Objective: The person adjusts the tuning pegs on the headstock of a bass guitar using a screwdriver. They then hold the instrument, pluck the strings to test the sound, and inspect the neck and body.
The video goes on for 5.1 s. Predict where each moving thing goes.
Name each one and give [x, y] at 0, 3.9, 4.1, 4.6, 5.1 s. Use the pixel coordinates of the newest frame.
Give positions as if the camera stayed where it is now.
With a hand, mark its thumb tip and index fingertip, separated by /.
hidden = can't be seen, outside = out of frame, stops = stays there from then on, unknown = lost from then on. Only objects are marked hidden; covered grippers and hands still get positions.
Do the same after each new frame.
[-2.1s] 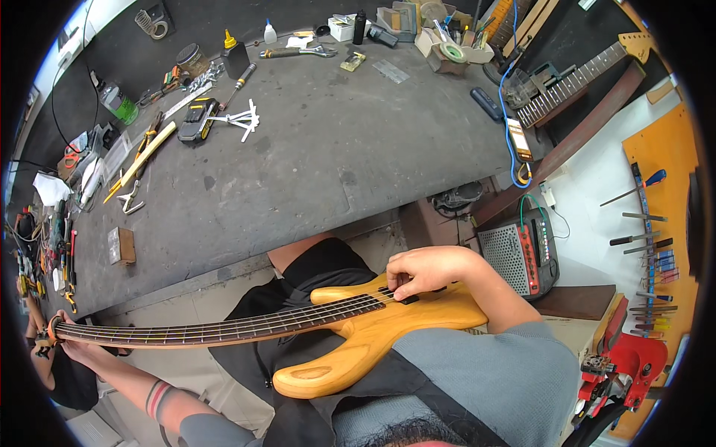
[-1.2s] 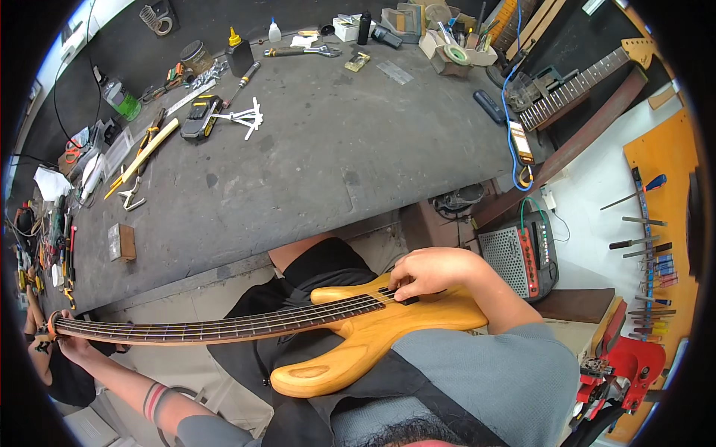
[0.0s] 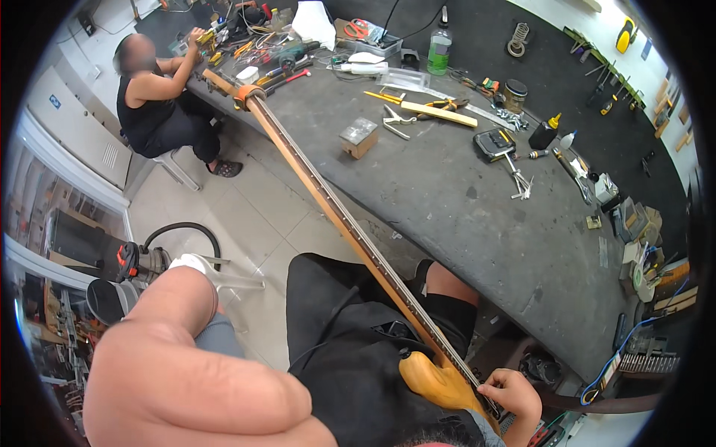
wooden bass guitar: [412, 311] [421, 337] [432, 321] [419, 319] [414, 312]
left hand: [284, 441]/outside [188, 89]/[191, 80] [211, 72]/[214, 63] [298, 214]/[327, 196] [334, 242]/[382, 256]
right hand: [479, 391]/[487, 390] [479, 392]/[485, 389] [482, 390]/[488, 387] [482, 347]/[468, 355] [473, 358]/[470, 356]

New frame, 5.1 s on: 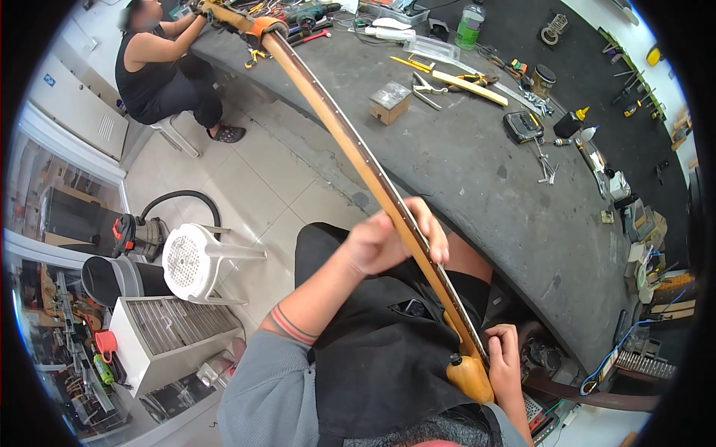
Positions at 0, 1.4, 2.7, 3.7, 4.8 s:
wooden bass guitar: [445, 293] [442, 288] [442, 302] [444, 308] [448, 299]
left hand: [376, 215]/[425, 233] [340, 170]/[386, 177] [329, 172]/[374, 172] [366, 224]/[405, 219] [334, 151]/[385, 164]
right hand: [492, 341]/[488, 339] [493, 344]/[488, 353] [488, 333]/[491, 345] [490, 377]/[490, 364] [498, 374]/[503, 372]

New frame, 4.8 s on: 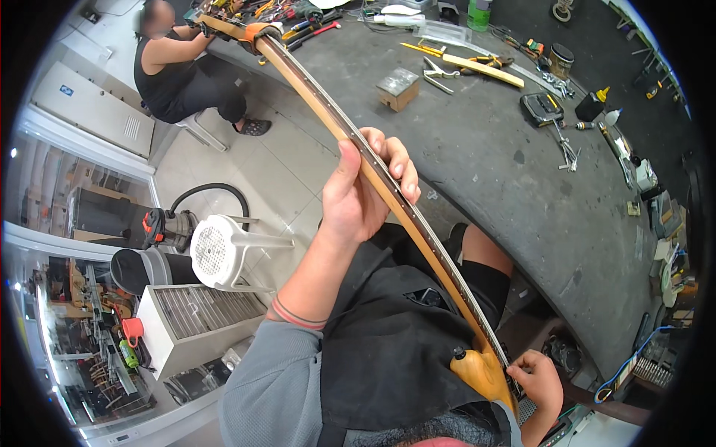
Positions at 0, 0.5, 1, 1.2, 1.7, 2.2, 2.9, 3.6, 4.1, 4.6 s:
wooden bass guitar: [456, 291] [457, 284] [451, 279] [449, 274] [442, 274] stops
left hand: [329, 141]/[381, 151] [331, 148]/[398, 171] [250, 59]/[288, 41] [256, 55]/[294, 46] [249, 81]/[281, 66] [253, 86]/[297, 61] [256, 80]/[290, 65] [242, 94]/[274, 69] [251, 91]/[280, 70] [249, 96]/[269, 73]
right hand: [511, 372]/[516, 370] [513, 375]/[519, 373] [509, 367]/[513, 347] [507, 371]/[506, 348] [510, 364]/[514, 346] [509, 366]/[514, 349] [514, 370]/[514, 361] [520, 374]/[519, 368] [522, 373]/[525, 370] [524, 370]/[525, 369]

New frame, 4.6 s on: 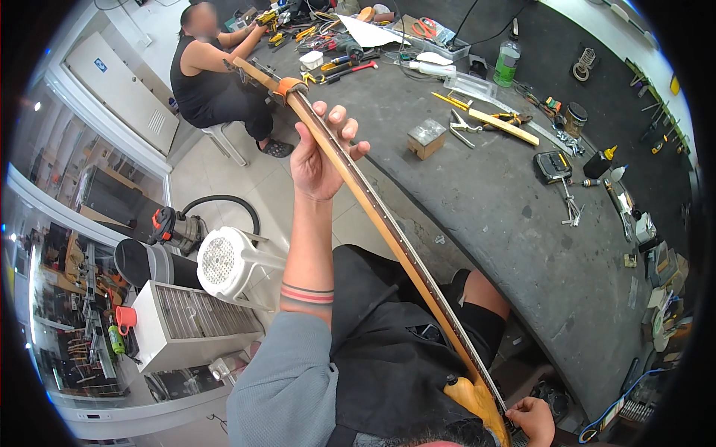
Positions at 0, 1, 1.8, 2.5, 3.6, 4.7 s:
wooden bass guitar: [446, 316] [446, 316] [472, 348] [459, 344] [442, 348] [441, 351]
left hand: [297, 125]/[319, 108] [299, 137]/[312, 107] [286, 132]/[308, 112] [293, 135]/[307, 122] [287, 135]/[306, 135] [326, 184]/[350, 170]
right hand: [511, 411]/[512, 410] [510, 418]/[515, 416] [510, 421]/[511, 417] [514, 427]/[514, 416] [490, 408]/[495, 395] [498, 398]/[498, 400]

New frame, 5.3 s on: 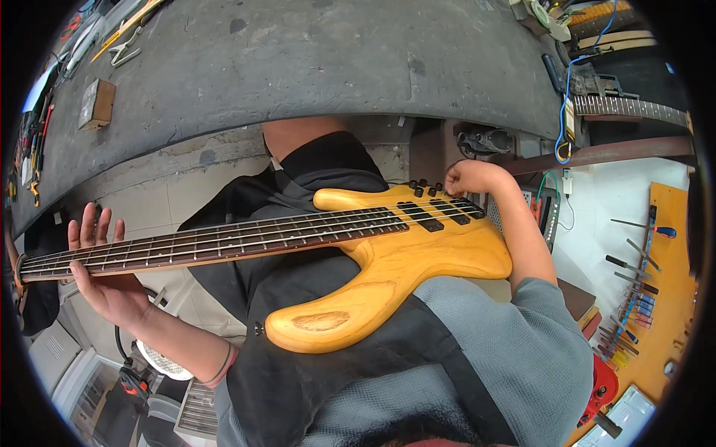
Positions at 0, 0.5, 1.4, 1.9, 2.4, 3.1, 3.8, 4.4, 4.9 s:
wooden bass guitar: [309, 232] [309, 233] [313, 235] [278, 234] [265, 220] [260, 228] [253, 232] [279, 213] [277, 214]
left hand: [71, 263]/[75, 219] [70, 263]/[73, 220] [72, 273]/[69, 230] [82, 258]/[74, 236] [81, 248]/[76, 231] [81, 244]/[73, 213] [80, 252]/[74, 223] [80, 255]/[74, 226] [82, 249]/[75, 221]
right hand: [450, 190]/[452, 190] [447, 191]/[449, 191] [444, 187]/[444, 186] [419, 185]/[424, 181] [427, 187]/[423, 181] [444, 203]/[435, 193] [454, 208]/[454, 202] [431, 181]/[435, 179] [445, 191]/[438, 183]

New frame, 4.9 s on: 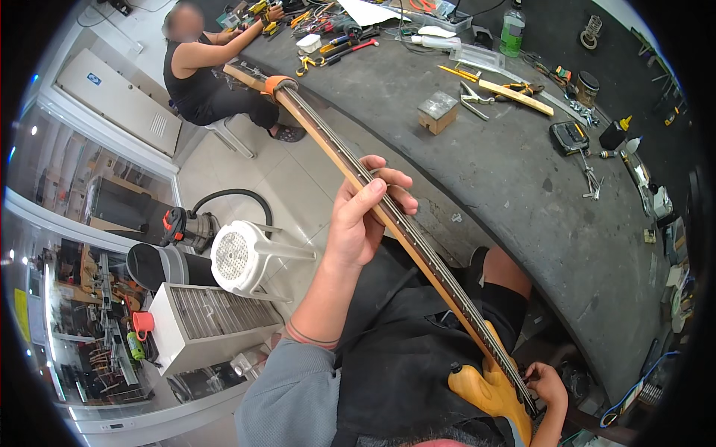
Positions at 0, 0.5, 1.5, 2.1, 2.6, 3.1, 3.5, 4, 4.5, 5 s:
left hand: [375, 181]/[384, 160] [373, 180]/[384, 159] [371, 177]/[382, 159] [392, 229]/[420, 229] [393, 226]/[419, 226] [351, 188]/[389, 197] [345, 179]/[385, 187] [346, 179]/[384, 186] stops

